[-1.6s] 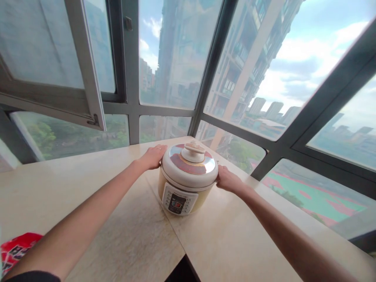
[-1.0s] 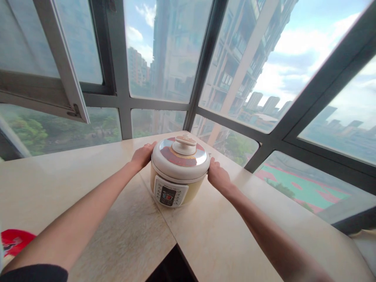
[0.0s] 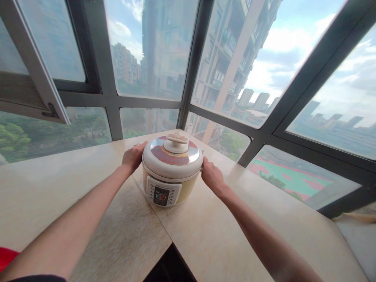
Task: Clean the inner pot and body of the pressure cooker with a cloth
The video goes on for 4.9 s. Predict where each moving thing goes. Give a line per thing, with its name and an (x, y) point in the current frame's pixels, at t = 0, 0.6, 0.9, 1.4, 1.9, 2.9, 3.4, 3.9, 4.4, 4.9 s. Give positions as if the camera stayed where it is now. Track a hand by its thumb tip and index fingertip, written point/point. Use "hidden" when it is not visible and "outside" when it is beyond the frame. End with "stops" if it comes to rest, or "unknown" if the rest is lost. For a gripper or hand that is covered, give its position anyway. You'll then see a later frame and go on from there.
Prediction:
cream pressure cooker body: (169, 184) (169, 184) (169, 184) (169, 185) (168, 190) (187, 213) (200, 228) (235, 256) outside (265, 280)
white and maroon cooker lid: (173, 153) (173, 154) (173, 154) (172, 154) (174, 158) (195, 174) (212, 186) (251, 209) (293, 234) (291, 234)
left hand: (143, 150)/(147, 143) (144, 149)/(147, 142) (143, 149)/(147, 142) (143, 149)/(147, 144) (143, 153)/(147, 147) (163, 163)/(162, 160) (176, 168)/(176, 165) (205, 183)/(203, 177) (229, 198)/(229, 189) (223, 200)/(225, 184)
right hand: (206, 168)/(202, 164) (206, 167)/(203, 163) (206, 168)/(203, 163) (207, 168)/(202, 163) (209, 171)/(206, 165) (237, 195)/(229, 183) (257, 211)/(247, 196) (309, 247)/(288, 221) outside/(335, 251) outside/(342, 253)

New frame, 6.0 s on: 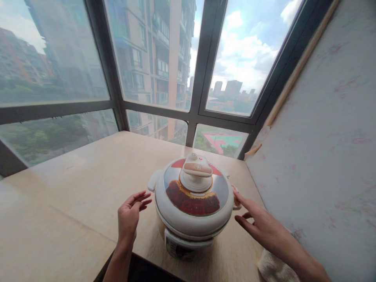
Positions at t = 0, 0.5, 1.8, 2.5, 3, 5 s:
cream pressure cooker body: (189, 237) (192, 238) (189, 237) (188, 239) (187, 239) (190, 224)
white and maroon cooker lid: (194, 190) (194, 190) (193, 194) (192, 192) (191, 191) (237, 137)
left hand: (143, 200)/(145, 193) (159, 167)/(157, 167) (161, 170)/(162, 171) stops
right hand: (237, 213)/(231, 190) (209, 167)/(205, 153) (182, 176)/(174, 170) (181, 174)/(176, 166) (181, 168)/(182, 165) (241, 121)/(244, 131)

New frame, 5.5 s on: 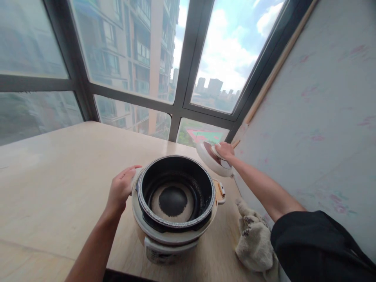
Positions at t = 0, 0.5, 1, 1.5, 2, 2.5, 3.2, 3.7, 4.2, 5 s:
cream pressure cooker body: (173, 223) (173, 224) (173, 225) (173, 229) (178, 220) (175, 222) (169, 229) (140, 217) (125, 198) (125, 198)
white and maroon cooker lid: (214, 159) (210, 163) (209, 166) (210, 166) (211, 166) (211, 165) (212, 172) stops
black inner pot: (176, 193) (176, 193) (176, 193) (176, 193) (176, 193) (176, 193) (176, 193) (176, 193) (136, 185) (146, 167)
left hand: (138, 169)/(141, 169) (138, 171)/(143, 172) (138, 170)/(144, 172) (142, 177)/(143, 175) (135, 171)/(142, 172) (138, 173)/(143, 174) (121, 187)/(125, 181) (103, 167)/(101, 166) (92, 173)/(92, 188) (87, 149)/(82, 144)
right hand: (216, 145)/(219, 147) (208, 156)/(212, 156) (209, 159)/(212, 159) (209, 160)/(211, 160) (209, 161)/(210, 161) (209, 164)/(212, 157) (213, 169)/(209, 171) (183, 176)/(184, 171) (175, 181)/(170, 176) (193, 166)/(188, 146)

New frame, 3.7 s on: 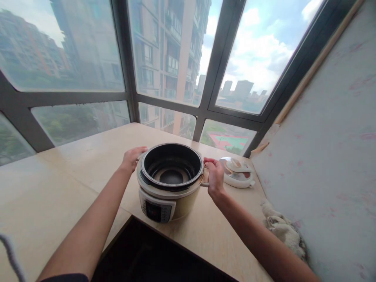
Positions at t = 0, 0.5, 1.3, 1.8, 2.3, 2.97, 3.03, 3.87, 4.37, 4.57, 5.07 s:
cream pressure cooker body: (170, 192) (163, 176) stops
black inner pot: (172, 166) (170, 163) (183, 142) (273, 154) (252, 200) (237, 209) (237, 210) (232, 208) stops
off-white cloth: (283, 232) (283, 232) (283, 232) (283, 232) (283, 232) (283, 232) (283, 232) (279, 255) (276, 268) (297, 261) (269, 198)
left hand: (149, 149)/(147, 149) (145, 151)/(144, 161) (155, 127)/(150, 125) unknown
right hand: (206, 163)/(207, 160) (200, 166)/(196, 161) (216, 146)/(212, 132) (310, 168)/(308, 153) (281, 206)/(279, 193) (263, 211)/(266, 200) (262, 211)/(265, 200) unknown

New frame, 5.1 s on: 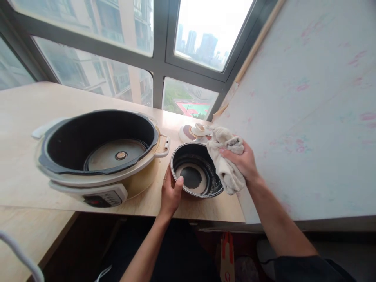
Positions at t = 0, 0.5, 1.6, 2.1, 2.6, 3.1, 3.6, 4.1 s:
off-white cloth: (226, 158) (194, 183) (213, 161) (182, 179) (180, 176) (203, 167) (190, 174) (209, 156)
right hand: (220, 150)/(225, 139) (184, 175)/(182, 162) (211, 152)/(210, 141) (179, 169)/(168, 159) (178, 162)/(173, 155) (204, 156)/(200, 152) (182, 167)/(181, 164) (204, 176)/(204, 181)

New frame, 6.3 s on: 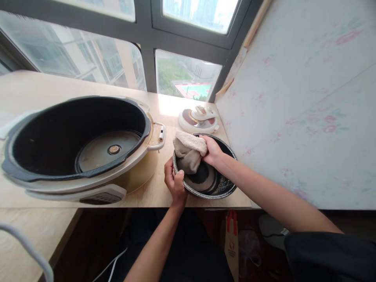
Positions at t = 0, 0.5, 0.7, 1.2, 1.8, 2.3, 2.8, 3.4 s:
off-white cloth: (189, 150) (182, 156) (186, 162) (189, 172) (205, 182) (200, 167) (204, 182) (206, 185)
left hand: (180, 171)/(177, 158) (177, 169)/(179, 159) (169, 169)/(175, 156) (168, 169)/(174, 158) (177, 167)/(173, 158) stops
right hand: (198, 136)/(197, 138) (178, 162)/(178, 152) (181, 167)/(177, 157) (188, 184)/(178, 165) (214, 184)/(190, 176) (195, 162)/(191, 155) (185, 181)/(182, 171) (189, 176)/(186, 169)

